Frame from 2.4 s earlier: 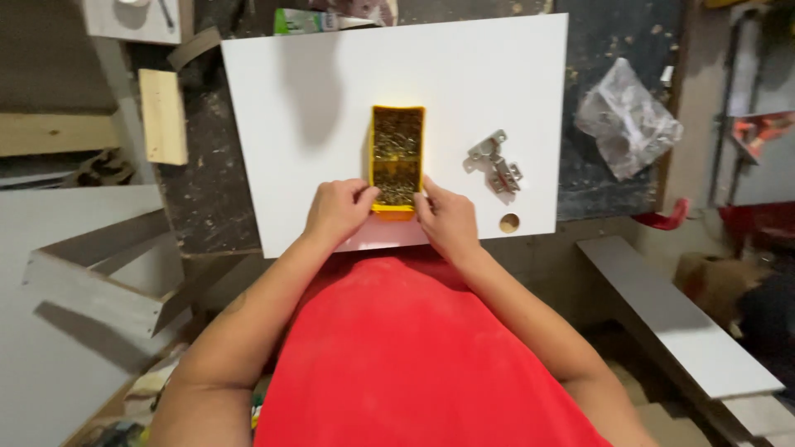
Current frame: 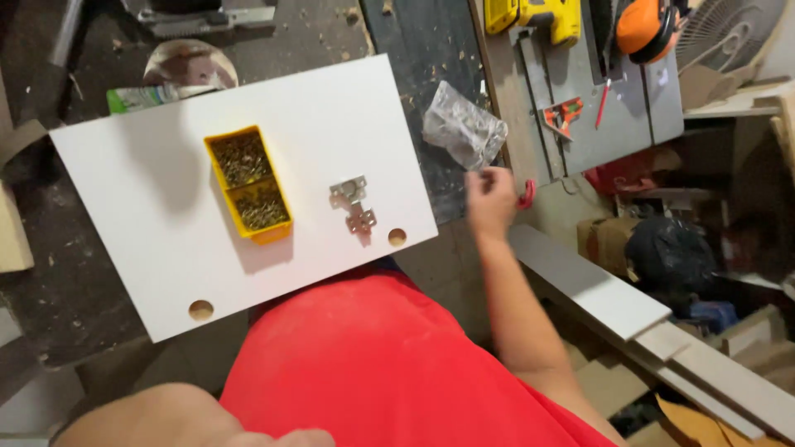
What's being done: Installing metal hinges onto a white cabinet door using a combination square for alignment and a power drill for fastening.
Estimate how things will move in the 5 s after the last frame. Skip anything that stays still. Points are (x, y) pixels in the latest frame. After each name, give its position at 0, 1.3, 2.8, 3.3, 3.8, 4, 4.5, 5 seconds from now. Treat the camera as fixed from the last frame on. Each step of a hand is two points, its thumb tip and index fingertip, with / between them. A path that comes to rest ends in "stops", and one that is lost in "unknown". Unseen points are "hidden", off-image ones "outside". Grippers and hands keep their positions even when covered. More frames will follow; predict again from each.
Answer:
metal cabinet hinge: (354, 206) (354, 197) (400, 250) (406, 243) (408, 244) (407, 245) stops
orange combination square: (562, 118) (445, 206) (428, 187) (428, 186) (435, 192) (436, 190) (446, 183) (446, 184)
left hand: (423, 420)/(433, 411) (351, 236)/(349, 203) (409, 282)/(392, 225) (411, 273)/(401, 225) (409, 271)/(404, 222) (408, 272)/(403, 220) (406, 272)/(402, 220) (386, 242)/(378, 219)
right hand: (474, 173)/(483, 173) (465, 224)/(464, 206) (453, 196)/(444, 181) (453, 195)/(435, 182) (453, 200)/(436, 192) (453, 201)/(436, 194) (418, 230)/(413, 225) (401, 225)/(400, 224)

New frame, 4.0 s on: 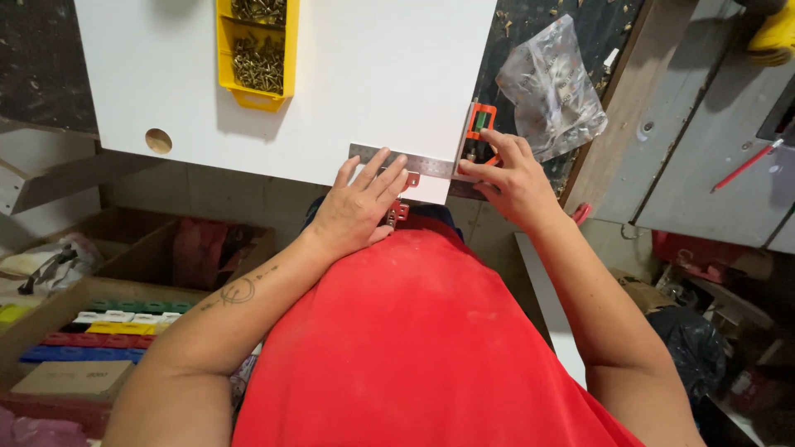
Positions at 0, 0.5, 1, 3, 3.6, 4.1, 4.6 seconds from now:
metal cabinet hinge: (400, 201) (397, 205) (389, 199) (378, 182) (373, 180) (367, 191) (374, 197)
orange combination square: (462, 160) (479, 158) (476, 160) (465, 148) (462, 143) (455, 155) (460, 159)
orange and black cordless drill: hidden hidden hidden hidden hidden (46, 43) (84, 78)
left hand: (385, 229)/(406, 173) (383, 228)/(405, 171) (377, 186)/(380, 156) unknown
right hand: (478, 182)/(462, 164) (417, 192)/(413, 185) (402, 177)/(401, 175) (404, 168)/(401, 159) (402, 162)/(397, 153) (396, 168)/(389, 160) (402, 170)/(396, 163)

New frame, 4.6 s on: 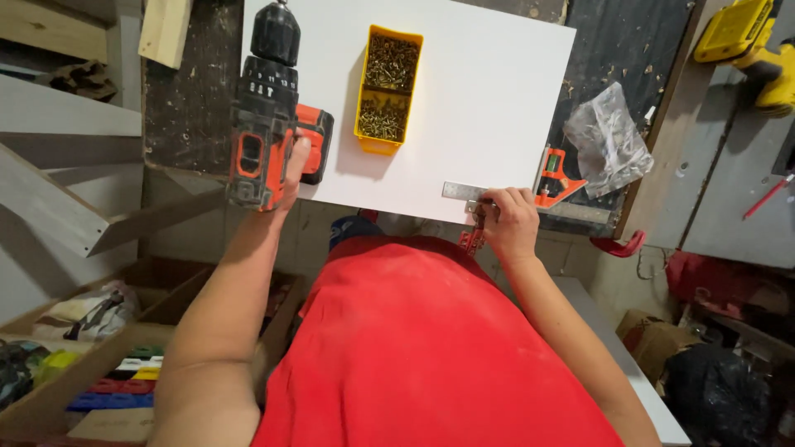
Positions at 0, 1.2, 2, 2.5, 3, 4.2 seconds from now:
left hand: (309, 137)/(301, 130) (392, 119)/(390, 116) (388, 119)/(382, 116) (406, 149)/(420, 138) (458, 206)/(460, 198) (461, 209)/(465, 205)

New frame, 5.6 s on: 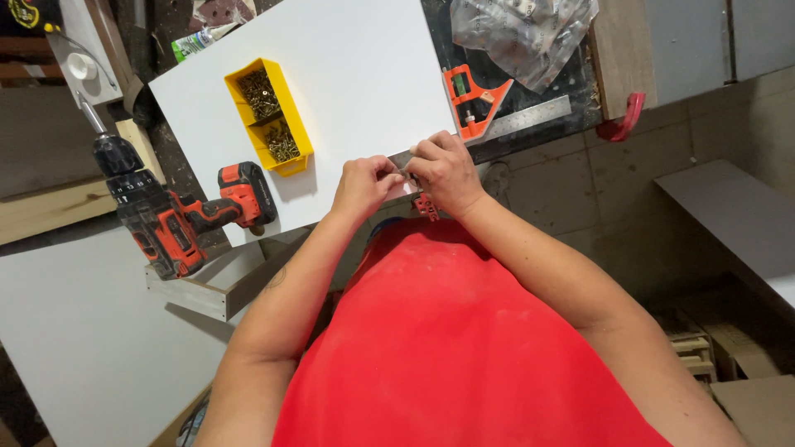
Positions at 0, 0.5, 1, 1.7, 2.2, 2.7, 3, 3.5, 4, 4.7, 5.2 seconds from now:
orange and black cordless drill: (171, 209) (171, 209) (171, 209) (171, 209) (171, 209) (171, 209) (171, 209) (177, 207) (235, 242) (316, 248) (324, 241)
left hand: (400, 177)/(397, 175) (401, 177)/(397, 177) (402, 177)/(396, 175) (402, 180)/(396, 177) (404, 180)/(392, 169) (401, 178)/(379, 174) (384, 190)/(358, 190) (250, 199)/(245, 198) (265, 250)/(258, 245) (331, 262)/(322, 251) (335, 259)/(323, 237)
right hand: (408, 163)/(415, 173) (407, 164)/(416, 174) (406, 165)/(414, 173) (407, 170)/(411, 174) (405, 177)/(405, 174) (405, 179)/(403, 175) (409, 183)/(404, 175) (407, 181)/(405, 173) stops

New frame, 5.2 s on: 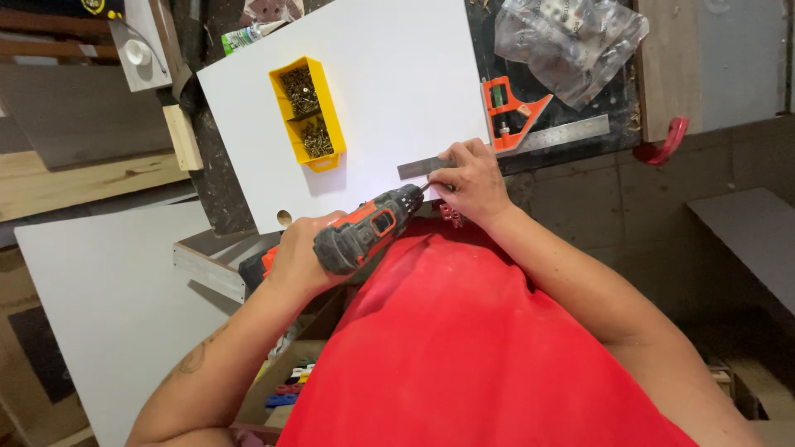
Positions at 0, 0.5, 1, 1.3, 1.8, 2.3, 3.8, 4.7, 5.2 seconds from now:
metal cabinet hinge: (448, 210) (449, 210) (449, 210) (448, 210) (449, 210) (448, 209) (444, 198) stops
orange combination square: (509, 128) (509, 127) (509, 127) (508, 127) (508, 127) (507, 126) (506, 124) (492, 121) (495, 128)
orange and black cordless drill: (354, 236) (359, 235) (365, 234) (368, 236) (368, 234) (369, 227) (280, 228) (205, 184) (191, 187)
left hand: (361, 254)/(351, 231) (358, 259)/(351, 229) (361, 257)/(354, 227) (362, 258)/(355, 229) (362, 257)/(356, 230) (381, 244)/(364, 226) (303, 247)/(300, 246) (236, 169)/(245, 167) (304, 155)/(305, 151)
right hand: (432, 182)/(434, 182) (432, 180)/(433, 182) (431, 181)/(433, 183) (431, 180)/(433, 182) (432, 180)/(433, 183) (434, 181)/(434, 181) (443, 170)/(434, 158) (445, 165)/(441, 145) (449, 167)/(442, 155)

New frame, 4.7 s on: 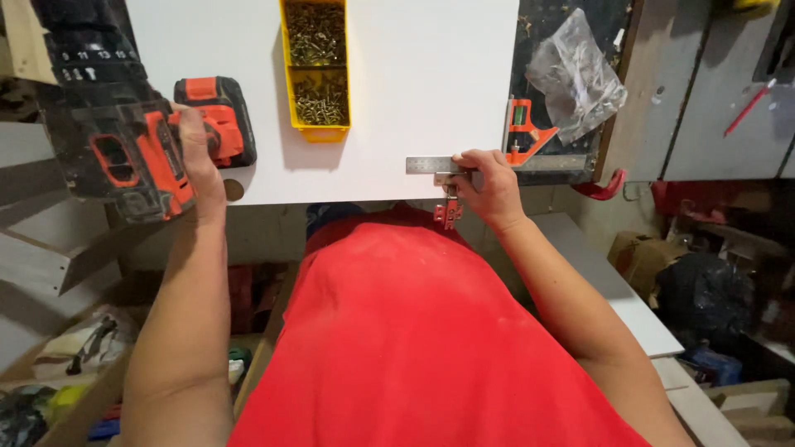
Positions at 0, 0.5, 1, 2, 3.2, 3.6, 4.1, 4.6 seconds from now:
orange and black cordless drill: (134, 130) (158, 143) stops
left hand: (177, 116)/(185, 115) (327, 132)/(331, 127) (336, 93)/(335, 94) (460, 181)/(460, 172) (451, 177)/(455, 170) stops
right hand: (457, 174)/(464, 155) (461, 177)/(464, 165) (462, 185)/(464, 164) (468, 180)/(468, 178) (485, 188)/(489, 183) (475, 186)/(479, 183) stops

